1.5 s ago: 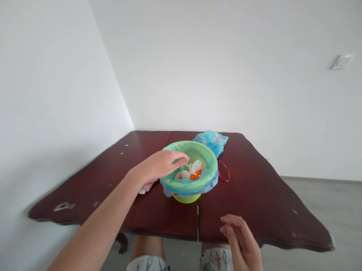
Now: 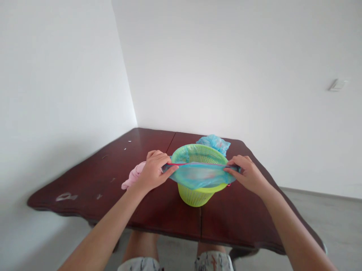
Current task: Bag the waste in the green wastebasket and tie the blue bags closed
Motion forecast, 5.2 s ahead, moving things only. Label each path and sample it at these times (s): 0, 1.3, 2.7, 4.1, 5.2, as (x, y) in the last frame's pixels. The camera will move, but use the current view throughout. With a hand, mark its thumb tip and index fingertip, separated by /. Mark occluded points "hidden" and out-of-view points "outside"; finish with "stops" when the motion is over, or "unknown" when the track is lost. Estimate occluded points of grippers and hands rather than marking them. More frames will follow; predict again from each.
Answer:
blue drawstring bag: (199, 172) (199, 170) (208, 164) (210, 190) (227, 199)
left hand: (177, 165)/(170, 167) (170, 160)/(179, 160) (136, 127)/(179, 128) (234, 135)/(223, 158) (254, 199)/(271, 183)
right hand: (224, 167)/(227, 168) (207, 149)/(212, 149) (250, 154)/(250, 133) (234, 139)/(233, 146) (223, 142)/(212, 148)

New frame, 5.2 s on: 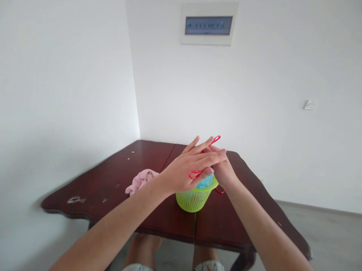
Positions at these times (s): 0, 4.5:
green plastic wastebasket: (193, 198) (198, 182)
blue drawstring bag: (205, 180) (234, 169)
pink cloth: (141, 181) (194, 163)
left hand: (215, 174)/(229, 169) (196, 186)/(185, 170)
right hand: (204, 146)/(199, 152) (200, 167)/(191, 156)

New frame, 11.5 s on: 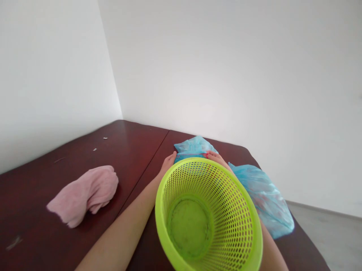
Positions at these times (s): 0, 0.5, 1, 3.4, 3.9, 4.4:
blue drawstring bag: (194, 148) (184, 148) (186, 148) (187, 148) (200, 151) (196, 153)
left hand: (180, 150)/(176, 157) (164, 131)/(169, 137) (169, 132)/(165, 136) (182, 138)/(184, 141) (176, 138)/(171, 140) (190, 160)/(183, 165)
right hand: (206, 146)/(205, 150) (212, 152)/(209, 150) (210, 146)/(215, 146) (201, 152)/(204, 156) (242, 139)/(237, 151) (221, 138)/(219, 154)

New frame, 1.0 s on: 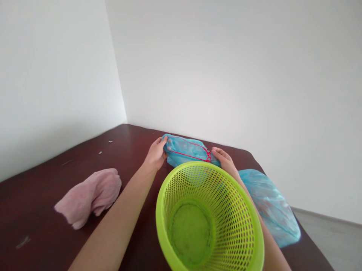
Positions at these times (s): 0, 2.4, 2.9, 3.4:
blue drawstring bag: (187, 151) (188, 152) (201, 154) (197, 157)
left hand: (171, 135)/(167, 140) (183, 142)/(186, 144) (178, 142)/(173, 144) (192, 163)/(185, 168)
right hand: (212, 150)/(216, 149) (203, 156)/(205, 160) (243, 143)/(239, 155) (222, 142)/(220, 157)

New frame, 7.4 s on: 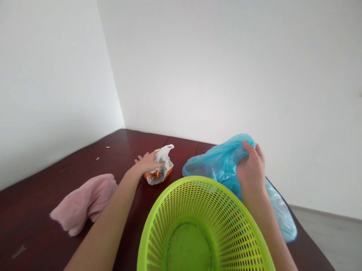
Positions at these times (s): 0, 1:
blue drawstring bag: (221, 161) (190, 160)
crumpled white and orange plastic bag: (160, 166) (163, 174)
left hand: (166, 164)/(160, 151) (180, 143)/(179, 143)
right hand: (243, 141)/(250, 148) (204, 166)/(206, 158)

